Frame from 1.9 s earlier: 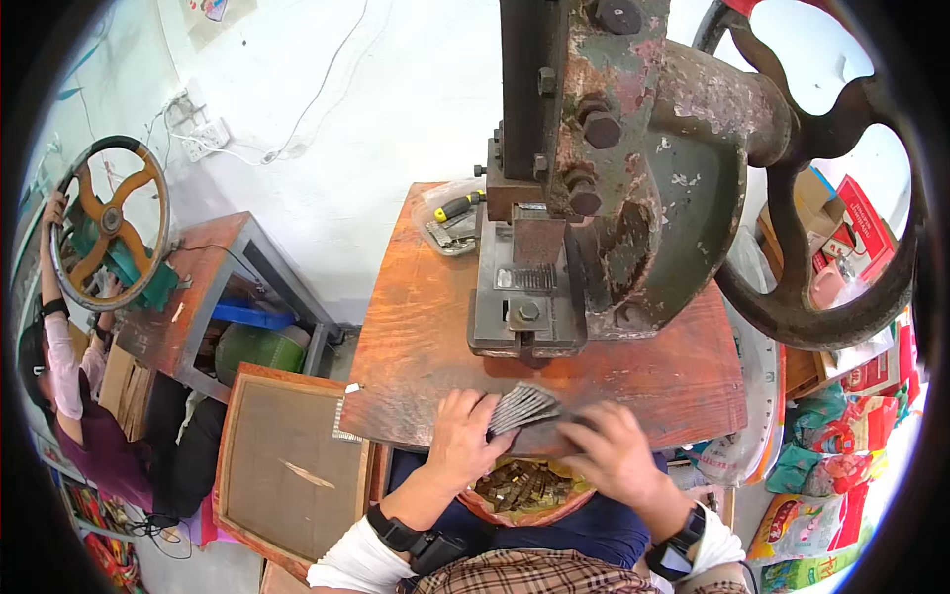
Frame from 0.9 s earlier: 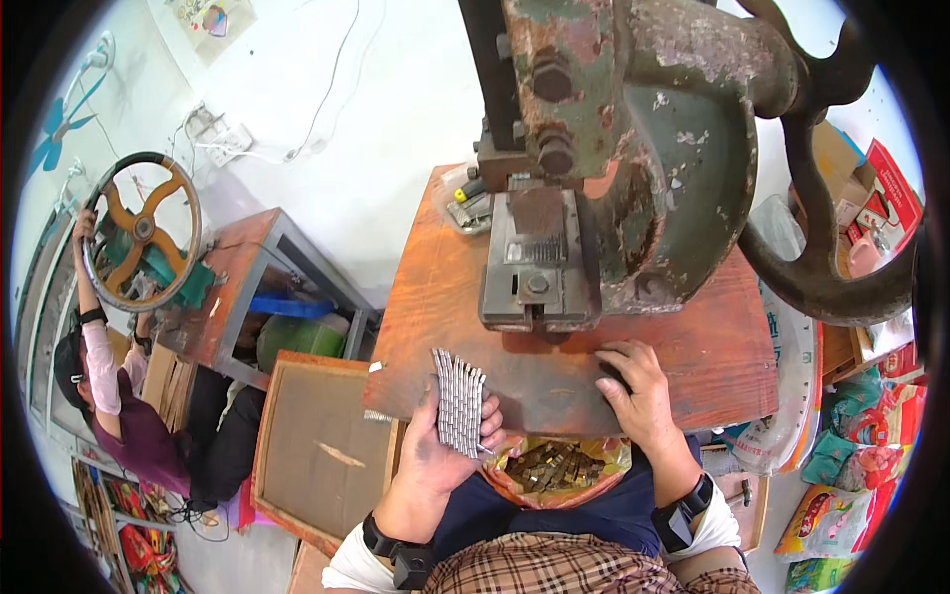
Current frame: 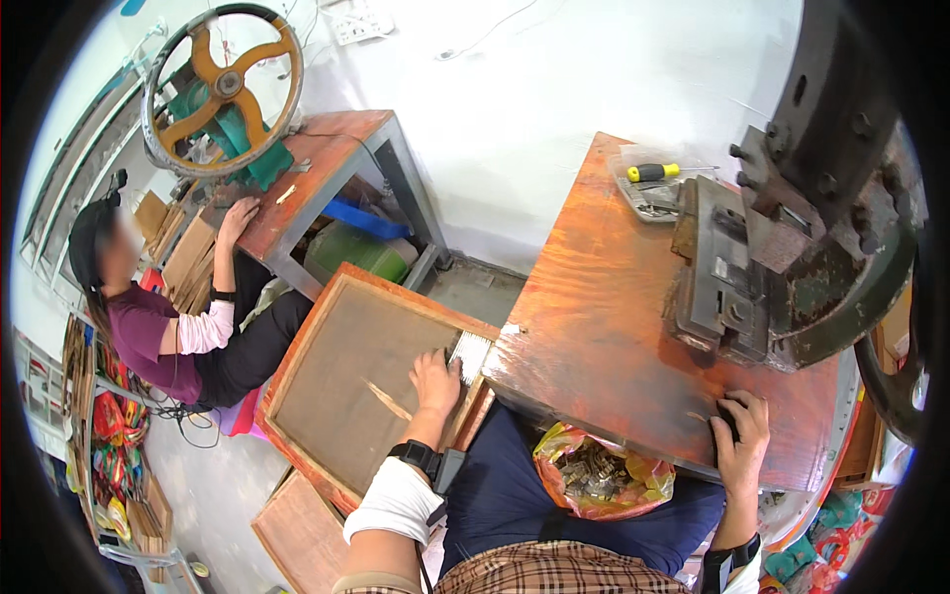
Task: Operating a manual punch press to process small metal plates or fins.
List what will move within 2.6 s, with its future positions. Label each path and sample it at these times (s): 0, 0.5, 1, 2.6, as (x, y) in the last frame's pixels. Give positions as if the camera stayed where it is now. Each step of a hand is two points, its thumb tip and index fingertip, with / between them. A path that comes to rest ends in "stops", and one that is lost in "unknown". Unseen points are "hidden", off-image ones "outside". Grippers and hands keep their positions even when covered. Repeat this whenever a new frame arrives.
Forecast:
stack of small curved metal plates: (468, 353) (467, 350) (467, 350) (720, 272)
left hand: (456, 361)/(444, 351) (470, 366)/(460, 342) (467, 366)/(455, 343) (728, 258)/(721, 244)
right hand: (719, 423)/(726, 406) (722, 419)/(730, 403) (722, 420)/(730, 403) (699, 426)/(712, 406)

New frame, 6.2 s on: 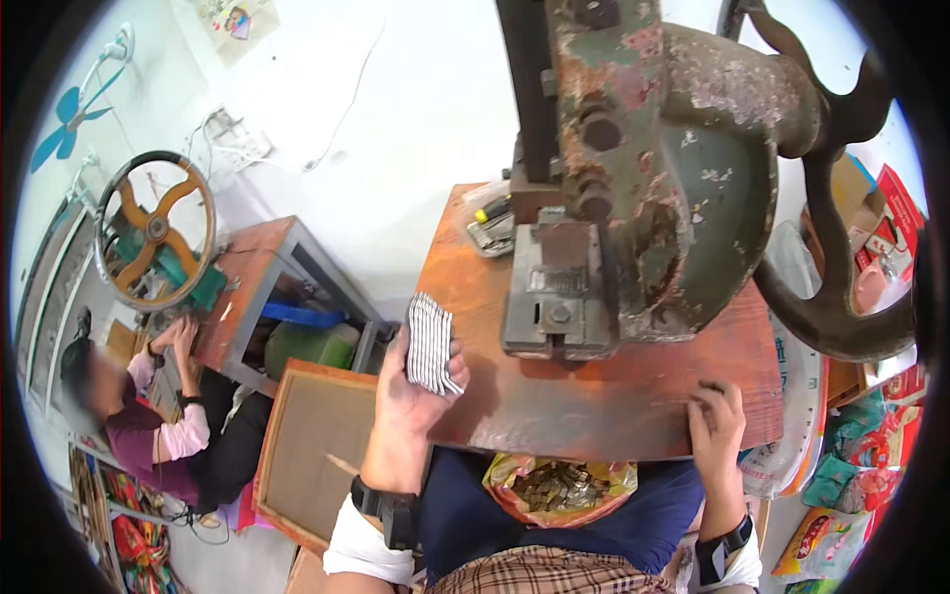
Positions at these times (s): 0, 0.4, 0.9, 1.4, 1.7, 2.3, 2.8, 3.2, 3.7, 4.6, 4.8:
stack of small curved metal plates: (430, 345) (537, 489) hidden hidden hidden hidden hidden hidden hidden hidden hidden
stack of small curved metal plates: hidden hidden (402, 409) (408, 411) (362, 423) (520, 403) (540, 382) (541, 380) (538, 377) (545, 388) (544, 392)
empty wooden-framed tray: (322, 453) (322, 453) (322, 453) (322, 453) (322, 453) (322, 453) (346, 459) (320, 491) outside outside outside
left hand: (404, 323)/(447, 322) (547, 483)/(548, 490) (400, 420)/(387, 416) (405, 422)/(404, 414) (364, 421)/(360, 414) (515, 421)/(508, 393) (334, 526)/(320, 540) (297, 551)/(286, 543) outside (355, 485)/(353, 482) (358, 485)/(353, 482)
right hand: (694, 407)/(696, 395) (680, 392)/(683, 382) (685, 391)/(686, 384) (689, 392)/(689, 385) (688, 392)/(689, 385) (534, 412)/(523, 378) (557, 391)/(556, 373) (557, 389)/(557, 370) (556, 382)/(549, 363) (561, 395)/(553, 374) (559, 397)/(553, 377)

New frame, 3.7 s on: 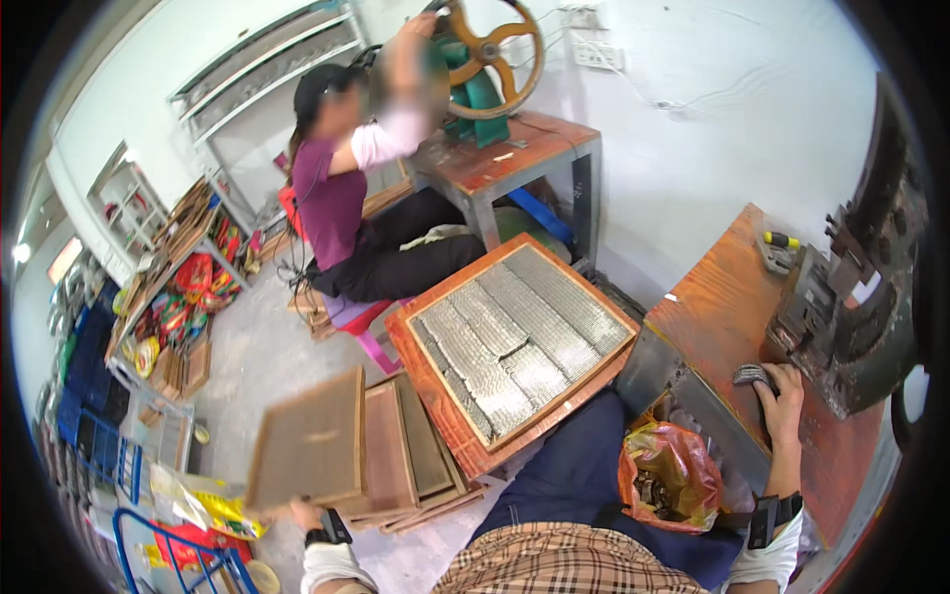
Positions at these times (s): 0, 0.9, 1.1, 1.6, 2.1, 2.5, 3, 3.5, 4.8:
stack of small curved metal plates: (753, 376) (755, 386) (754, 388) (751, 388) (750, 392) (757, 398) (756, 396) (755, 394) (747, 378)
empty wooden-framed tray: (310, 443) (356, 453) (356, 453) (356, 453) (356, 453) (356, 453) (356, 453) (356, 453) hidden
left hand: (312, 498)/(310, 499) (517, 367)/(516, 363) (516, 369)/(512, 363) (514, 367)/(509, 366) (510, 369)/(506, 369) (515, 376)/(514, 368) (516, 377)/(513, 364) (514, 377)/(512, 369) (730, 394)/(747, 361)
right hand: (762, 388)/(769, 369) (762, 398)/(769, 378) (762, 397)/(770, 379) (759, 399)/(767, 380) (757, 401)/(766, 382) (763, 408)/(770, 388) unknown

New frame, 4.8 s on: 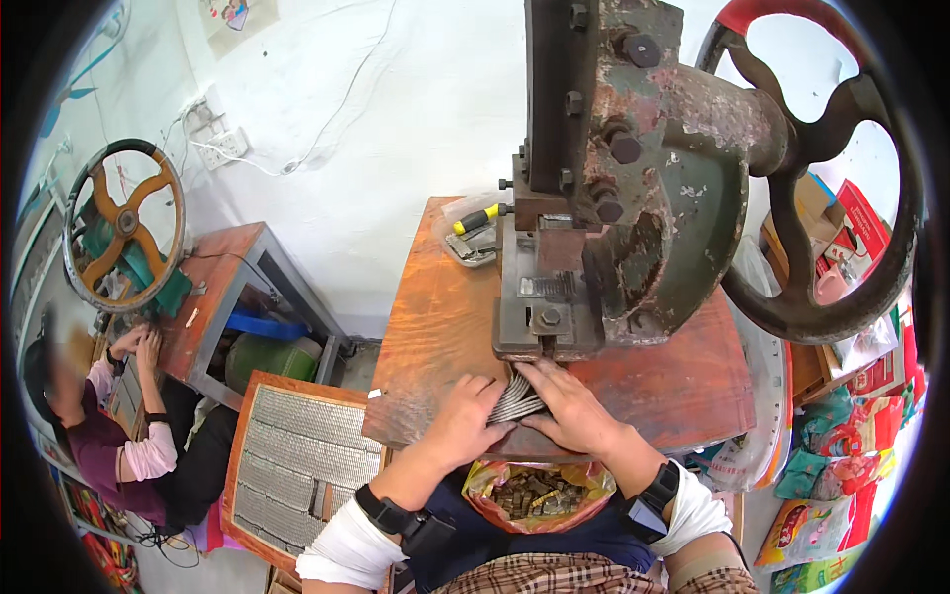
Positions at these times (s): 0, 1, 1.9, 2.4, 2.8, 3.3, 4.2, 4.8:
stack of small curved metal plates: (517, 399) (458, 390) (534, 285) (552, 284) (550, 288) (555, 290) (546, 288) (533, 291)
left hand: (509, 427)/(504, 384) (471, 410)/(449, 375) (504, 270)/(506, 251) (521, 283)/(525, 255) (523, 296)/(526, 259) (529, 297)/(531, 264) (518, 293)/(519, 259) (530, 294)/(544, 264)
right hand: (527, 419)/(525, 367) (553, 421)/(552, 391) (566, 403)/(568, 386) (533, 304)/(572, 245) (556, 310)/(577, 261) unknown

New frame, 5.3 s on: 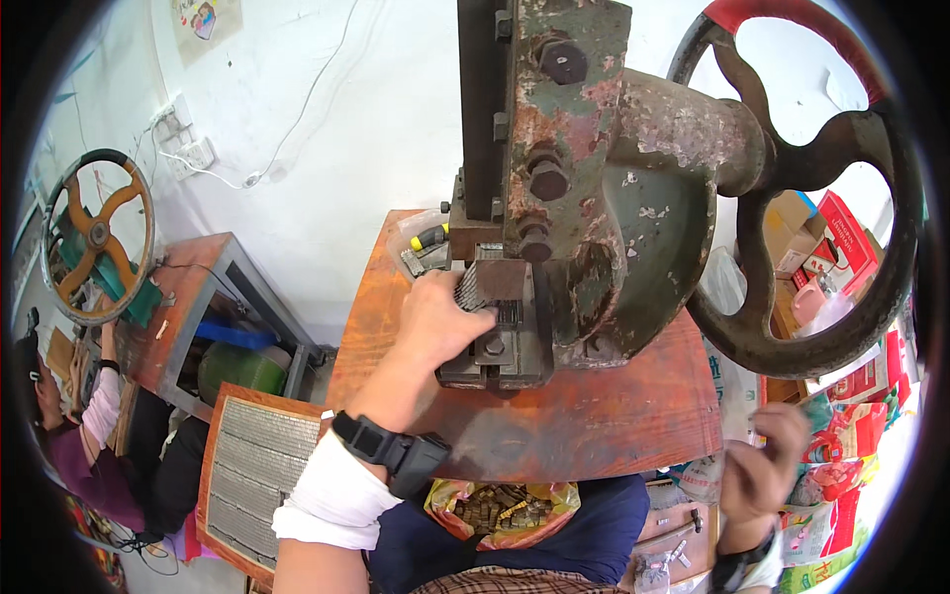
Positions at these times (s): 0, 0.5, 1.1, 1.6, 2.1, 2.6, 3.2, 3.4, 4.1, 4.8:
stack of small curved metal plates: (473, 290) (430, 415) (480, 431) (443, 442) (450, 497) hidden hidden hidden hidden hidden
stack of small curved metal plates: hidden hidden hidden hidden hidden hidden (313, 514) (310, 508) (326, 430) (485, 309)
left hand: (492, 313)/(469, 283) (437, 437)/(417, 405) (479, 458)/(453, 395) (425, 419)/(455, 422) (419, 467)/(469, 487) (339, 516)/(327, 504) (320, 524)/(302, 501) (321, 524)/(300, 500) (331, 437)/(327, 422) (476, 298)/(479, 279)
right hand: (727, 454)/(743, 441) (612, 467)/(616, 456) (504, 457)/(498, 409) (544, 437)/(553, 404) (547, 430)/(553, 405) (555, 436)/(554, 418) (560, 428)/(559, 414) (557, 430)/(557, 414) (538, 440)/(542, 423) (533, 442)/(538, 423)

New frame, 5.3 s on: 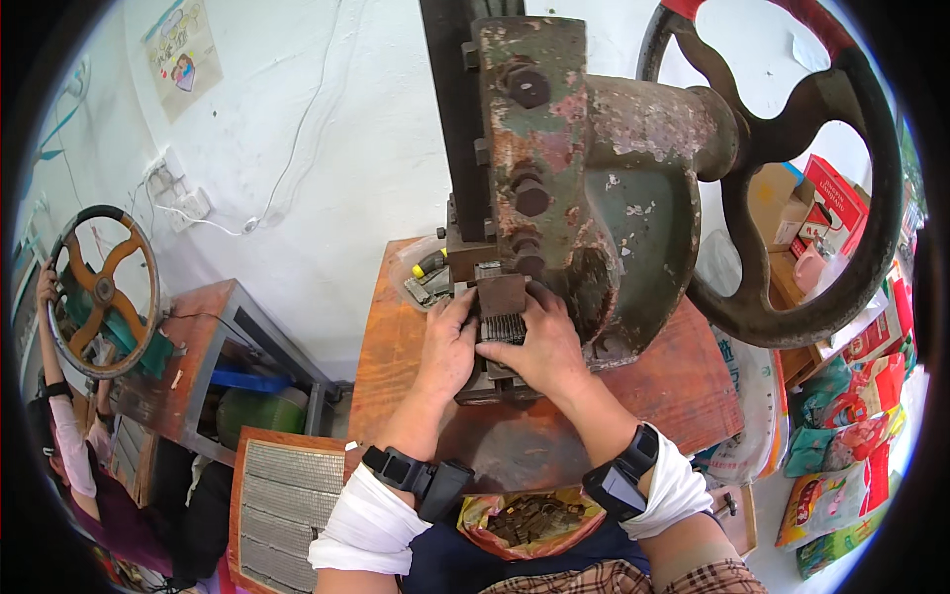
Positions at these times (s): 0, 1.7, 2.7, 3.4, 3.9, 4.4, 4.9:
stack of small curved metal plates: (503, 327) (505, 327) (490, 300) (498, 450) (496, 444) (474, 442) (444, 501)
left hand: (473, 323)/(477, 290) (476, 324)/(477, 289) (507, 328)/(470, 303) (497, 473)/(476, 436) (499, 472)/(458, 415) (488, 446)/(471, 438) (403, 470)/(456, 480)

